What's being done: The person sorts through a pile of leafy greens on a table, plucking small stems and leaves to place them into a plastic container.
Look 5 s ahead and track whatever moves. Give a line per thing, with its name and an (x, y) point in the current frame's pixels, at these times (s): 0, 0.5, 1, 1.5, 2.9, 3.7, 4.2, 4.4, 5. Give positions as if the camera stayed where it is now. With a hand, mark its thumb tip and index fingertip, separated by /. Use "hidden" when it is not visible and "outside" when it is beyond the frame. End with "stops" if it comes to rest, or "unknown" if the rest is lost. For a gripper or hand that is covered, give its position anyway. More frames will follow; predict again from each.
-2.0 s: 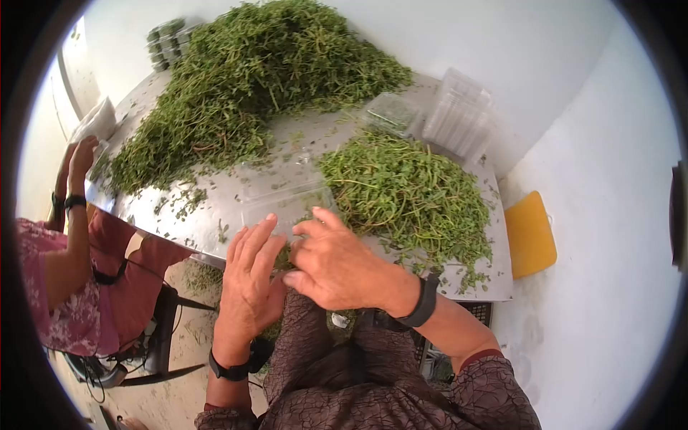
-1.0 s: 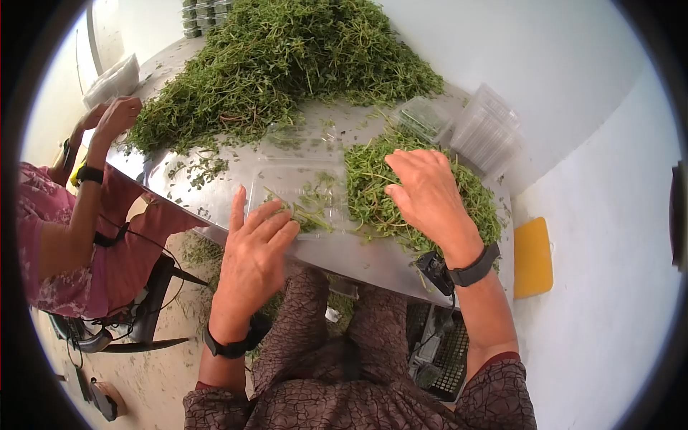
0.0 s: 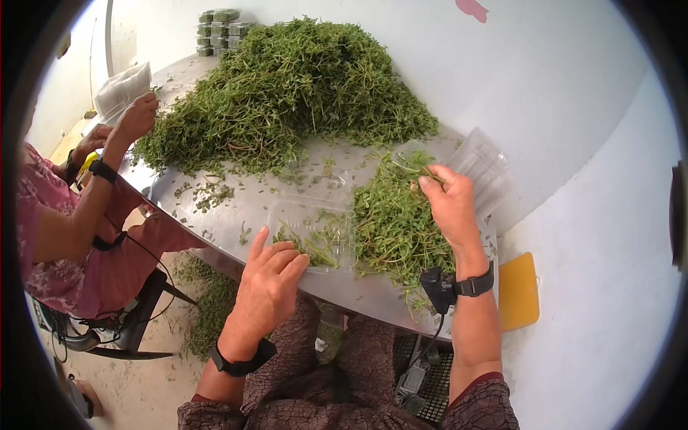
leafy green sprig bunch: (419, 172) (420, 154) (321, 246) (331, 238) (331, 238) (331, 238) (331, 238) (331, 238) hidden
left hand: (293, 272)/(303, 260) (291, 273)/(302, 258) (285, 283)/(296, 261) (303, 287)/(310, 255) (298, 294)/(310, 247) (316, 287)/(327, 259) (322, 286)/(321, 271) (313, 280)/(315, 266) (267, 272)/(282, 262)
right hand: (419, 180)/(415, 177) (421, 165)/(406, 154) (345, 246)/(341, 223) (356, 284)/(356, 260) (351, 301)/(349, 288) (352, 300)/(349, 289) (357, 303)/(352, 288) (390, 277)/(387, 258) (396, 252)/(392, 248)

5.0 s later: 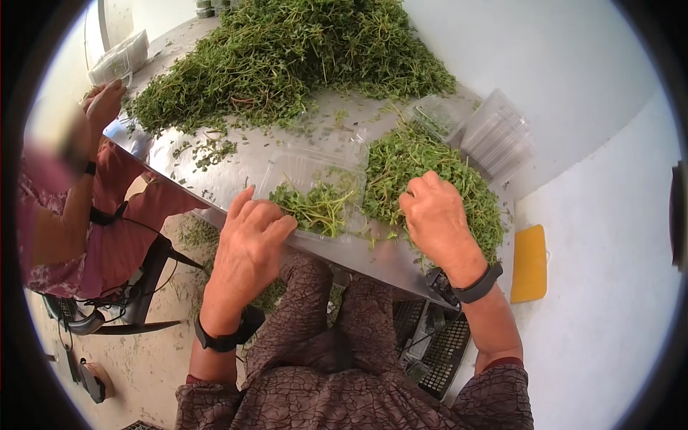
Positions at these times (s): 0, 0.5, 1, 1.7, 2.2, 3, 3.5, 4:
bunch of greens with reddish stems: hidden (461, 158) (435, 142) (323, 199) (312, 200) hidden hidden hidden
left hand: (273, 233)/(289, 222) (285, 236)/(298, 224) (284, 238)/(300, 220) (284, 245)/(294, 222) (298, 249)/(301, 223) (300, 251)/(310, 224) (321, 253)/(321, 215) (295, 237)/(299, 222)
right hand: (414, 212)/(410, 208) (458, 173)/(458, 173) (431, 155)/(419, 147) (362, 217)/(358, 191) (320, 230)/(335, 213) (416, 231)/(418, 208) (338, 219)/(350, 200) (416, 178)/(420, 158)

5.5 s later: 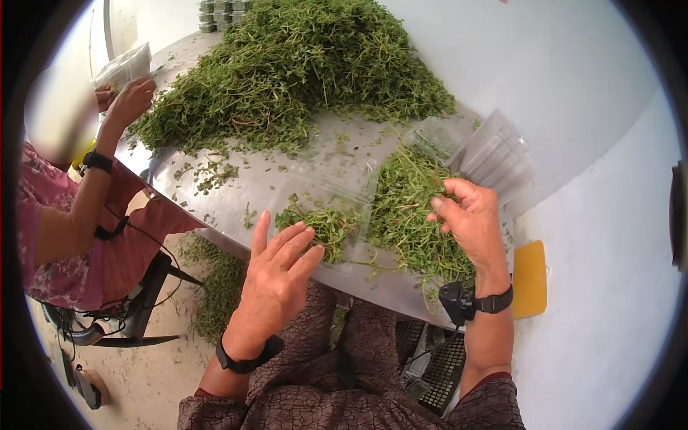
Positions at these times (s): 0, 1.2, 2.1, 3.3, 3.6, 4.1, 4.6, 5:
small bunch of leafy stems: (439, 190) (315, 205) (336, 214) hidden hidden hidden hidden hidden
left hand: (295, 266)/(317, 251) (315, 225)/(304, 180) (290, 182)/(301, 175) (196, 390)/(219, 354) outside/(204, 419) (649, 337)/(496, 118) (286, 212)/(286, 186) (296, 218)/(306, 193)
right hand: (434, 199)/(431, 192) (318, 217)/(307, 211) (360, 213)/(345, 198) (420, 266)/(414, 255) (424, 278)/(416, 267) (425, 280)/(421, 272) (360, 212)/(357, 184) (317, 189)/(312, 175)

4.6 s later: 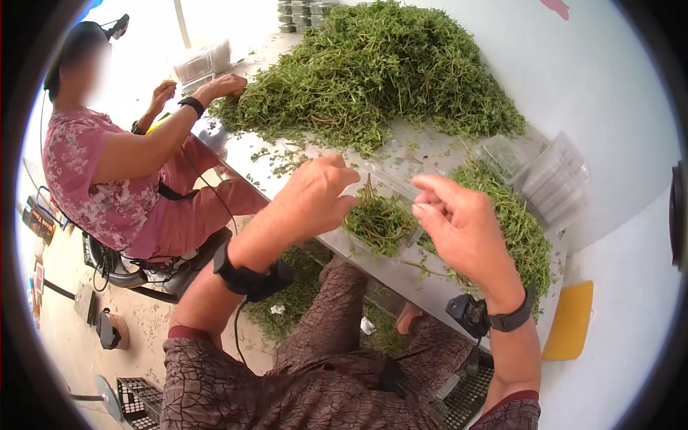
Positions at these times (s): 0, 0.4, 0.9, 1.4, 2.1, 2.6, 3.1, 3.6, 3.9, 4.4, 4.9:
left hand: (351, 202)/(354, 180) (359, 210)/(372, 188) (357, 202)/(370, 168) (341, 200)/(357, 174) (326, 206)/(342, 186) (329, 233)/(348, 216) (347, 239)/(358, 227) (354, 229)/(362, 227) (358, 221)/(366, 220) (358, 213)/(363, 211) (357, 225)/(373, 214)
right hand: (417, 210)/(417, 184) (383, 187)/(379, 174) (406, 187)/(396, 182) (395, 203)/(389, 198) (381, 214)/(383, 210) (386, 210)/(383, 205) (413, 266)/(413, 240) (409, 274)/(408, 258) stops

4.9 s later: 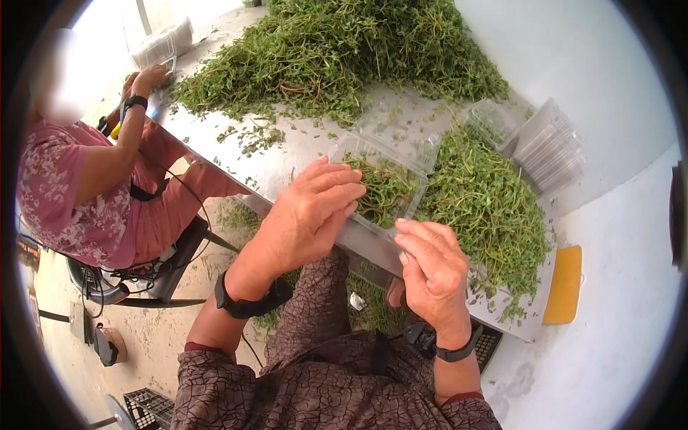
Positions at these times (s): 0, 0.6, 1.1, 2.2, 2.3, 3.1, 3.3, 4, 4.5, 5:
thin green stem with few leaves: (414, 243) (414, 243) (414, 243) (410, 227) (419, 227) (431, 271) (413, 294) (410, 316) (410, 302) (414, 308)
left hand: (343, 204)/(361, 190) (361, 226)/(358, 201) (356, 236)/(352, 225) (330, 225)/(344, 214) (331, 224)/(347, 212) (395, 288)/(417, 256) (402, 300)/(417, 280) (377, 296)/(385, 298) (405, 314)/(410, 313) (405, 321)/(421, 297)
right hand: (406, 255)/(402, 238) (409, 254)/(403, 236) (435, 250)/(437, 231) (426, 241)/(430, 242) (429, 237)/(431, 236) (435, 279)/(427, 280) (403, 308)/(405, 303) (431, 308)/(420, 308) (419, 305)/(420, 297) (420, 310)/(424, 306)

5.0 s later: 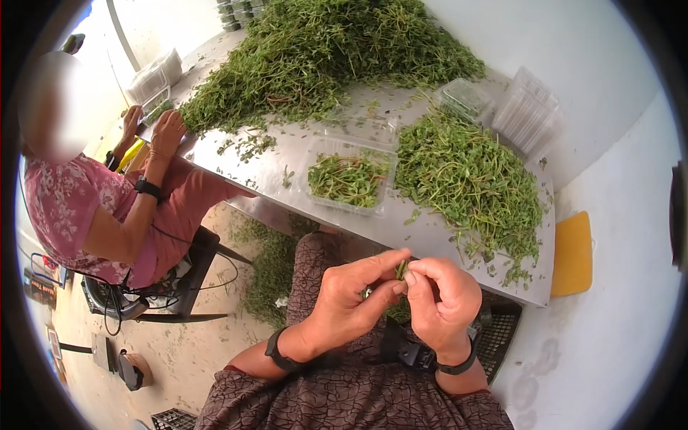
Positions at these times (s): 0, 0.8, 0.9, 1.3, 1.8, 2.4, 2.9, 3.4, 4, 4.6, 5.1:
thin green stem with few leaves: (402, 269) (352, 180) (359, 174) (373, 167) hidden hidden hidden hidden hidden hidden hidden
long leafy green sprig: hidden hidden hidden hidden hidden hidden hidden (510, 155) (501, 188) (443, 220) (429, 242)
left hand: (397, 284)/(407, 257) (352, 193)/(350, 186) (358, 186)/(355, 180) (368, 178)/(361, 176) (380, 199)/(383, 187) (370, 221)/(374, 214) (384, 278)/(387, 273) (392, 279)/(393, 274) (443, 229)/(454, 227) (430, 224)/(450, 217) (422, 229)/(435, 231)
right hand: (409, 271)/(411, 266) (410, 277)/(414, 271) (410, 276)/(415, 272) (412, 269)/(416, 268) (412, 266)/(415, 262) (485, 215)/(487, 208) (491, 192)/(480, 175) (518, 160)/(516, 149) (507, 179)/(498, 183) (434, 246)/(434, 233) (448, 262)/(450, 239)

